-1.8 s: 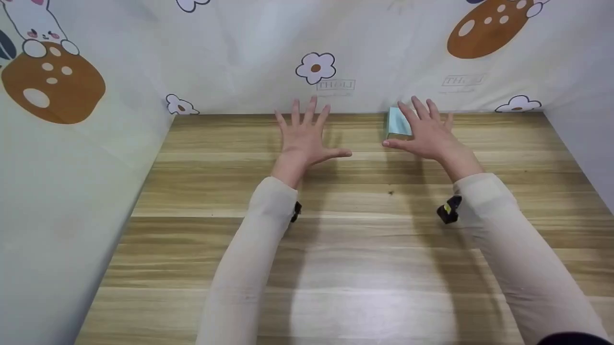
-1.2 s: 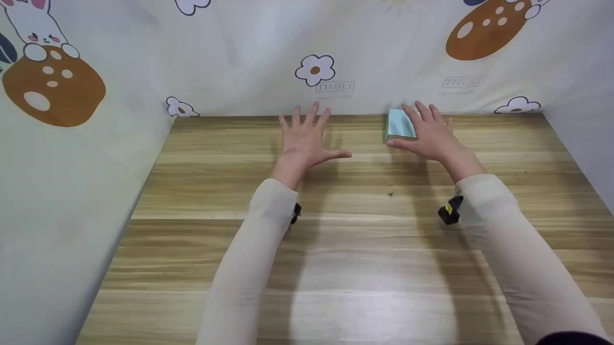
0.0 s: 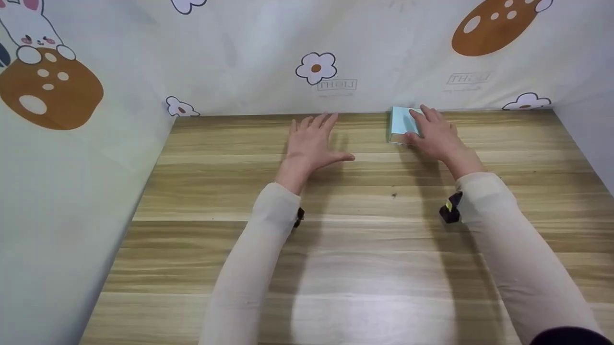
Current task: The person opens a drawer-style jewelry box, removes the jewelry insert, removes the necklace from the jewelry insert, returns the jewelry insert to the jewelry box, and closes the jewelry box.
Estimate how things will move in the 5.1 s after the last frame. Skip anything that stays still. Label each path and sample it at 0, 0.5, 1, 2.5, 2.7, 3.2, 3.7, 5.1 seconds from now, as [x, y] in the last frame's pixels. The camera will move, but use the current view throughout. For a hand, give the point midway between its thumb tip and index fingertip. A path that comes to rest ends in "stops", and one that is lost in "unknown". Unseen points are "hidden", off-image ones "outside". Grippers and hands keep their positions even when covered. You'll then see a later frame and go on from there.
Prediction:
light blue jewelry box sleeve: [403, 123] [401, 123] [399, 127] [395, 145] [394, 147] [391, 152] [390, 155] [391, 164]
tan box drawer with black lining: [397, 138] [398, 139] [393, 142] [392, 163] [391, 165] [386, 168] [384, 170] [379, 174]
right hand: [404, 125] [406, 126] [402, 133] [397, 150] [396, 152] [393, 153] [391, 156] [383, 164]

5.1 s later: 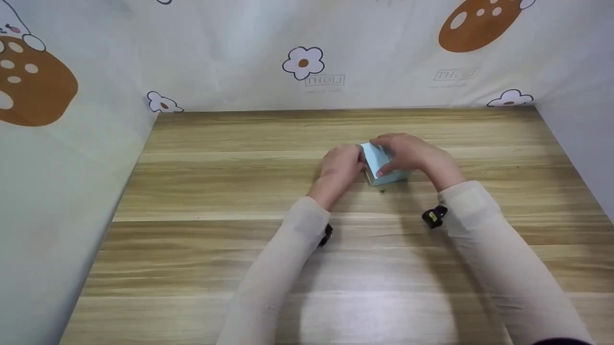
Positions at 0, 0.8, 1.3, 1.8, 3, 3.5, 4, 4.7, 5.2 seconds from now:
tan box drawer with black lining: [367, 171] [369, 170] [368, 167] [365, 167] [358, 168] [356, 170] [353, 170] [359, 173] [359, 173]
black foam jewelry insert: hidden hidden hidden [364, 162] [356, 161] [354, 161] [352, 161] [357, 161] [357, 161]
left hand: [358, 166] [357, 169] [351, 167] [345, 167] [330, 172] [326, 172] [321, 172] [330, 161] [351, 170]

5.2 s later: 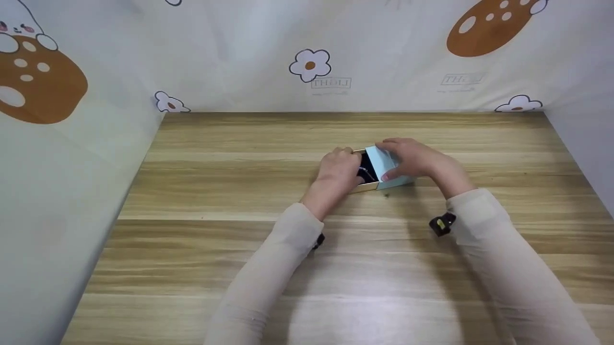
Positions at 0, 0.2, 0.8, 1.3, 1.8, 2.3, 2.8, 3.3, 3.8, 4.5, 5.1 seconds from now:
black foam jewelry insert: [366, 165] [367, 165] [367, 165] [366, 166] [364, 166] [365, 167] [362, 169] [360, 166] [358, 153] [339, 115] [340, 110]
silver necklace: [364, 170] [364, 169] [363, 170] [364, 174] [362, 174] [361, 172] [359, 160] [355, 149] [345, 138] [335, 133] [330, 128]
left hand: [356, 173] [355, 173] [354, 171] [356, 171] [357, 167] [355, 165] [356, 158] [355, 150] [344, 138] [331, 122] [316, 108]

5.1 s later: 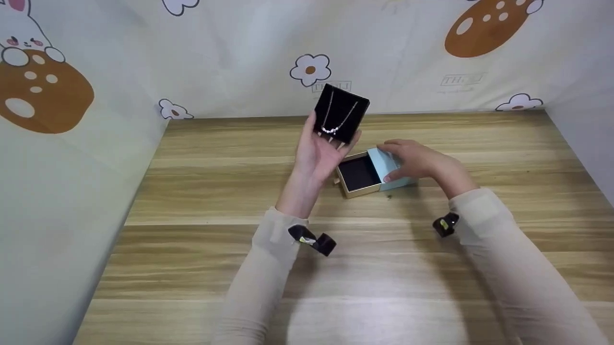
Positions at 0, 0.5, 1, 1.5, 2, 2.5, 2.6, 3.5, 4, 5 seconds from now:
black foam jewelry insert: [341, 113] [335, 113] [338, 115] [333, 118] [328, 121] [325, 119] [325, 117] [336, 121] [346, 129] [350, 132]
silver necklace: [331, 131] [328, 131] [338, 137] [337, 141] [331, 144] [333, 138] [333, 138] [343, 144] [348, 152] [345, 152]
left hand: [317, 112] [309, 114] [321, 115] [314, 110] [311, 112] [309, 117] [308, 117] [319, 121] [326, 128] [340, 151]

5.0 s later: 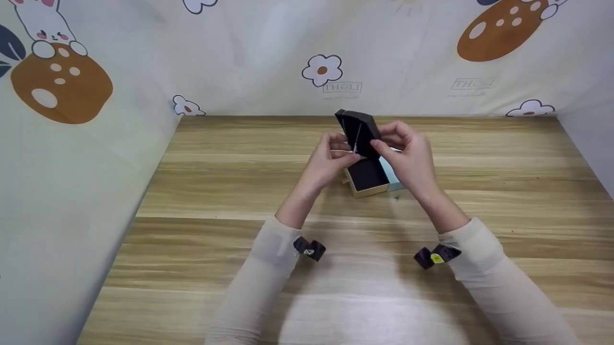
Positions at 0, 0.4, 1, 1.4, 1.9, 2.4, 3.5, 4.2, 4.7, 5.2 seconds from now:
black foam jewelry insert: [360, 131] [358, 133] [361, 136] [366, 137] [370, 138] [374, 140] [380, 140] [383, 139] stops
silver necklace: [354, 151] [357, 154] [361, 157] [357, 161] [355, 161] [346, 160] [322, 159] [309, 157] [296, 157] [292, 158]
left hand: [349, 150] [352, 158] [357, 159] [355, 160] [351, 161] [343, 161] [320, 159] [305, 158] [294, 157] [289, 159]
right hand: [369, 140] [371, 142] [377, 143] [382, 144] [387, 143] [392, 144] [396, 144] [400, 143] stops

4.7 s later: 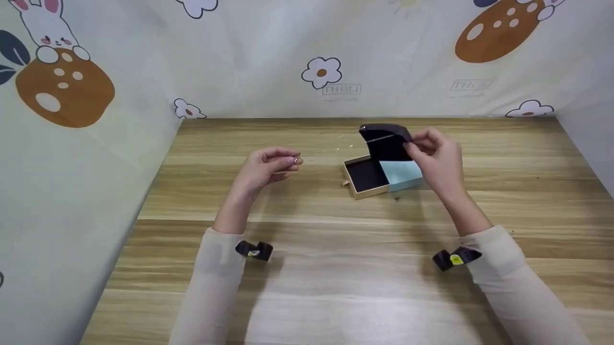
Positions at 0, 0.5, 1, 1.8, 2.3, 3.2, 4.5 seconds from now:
black foam jewelry insert: [386, 141] [385, 142] [385, 142] [385, 143] [401, 137] [402, 140] [392, 150]
silver necklace: [296, 159] [292, 159] [289, 158] [282, 157] [268, 153] [240, 154] [242, 189]
left hand: [294, 159] [289, 161] [284, 160] [277, 157] [264, 151] [237, 153] [232, 189]
right hand: [402, 145] [402, 145] [402, 145] [401, 144] [419, 140] [419, 144] [406, 153]

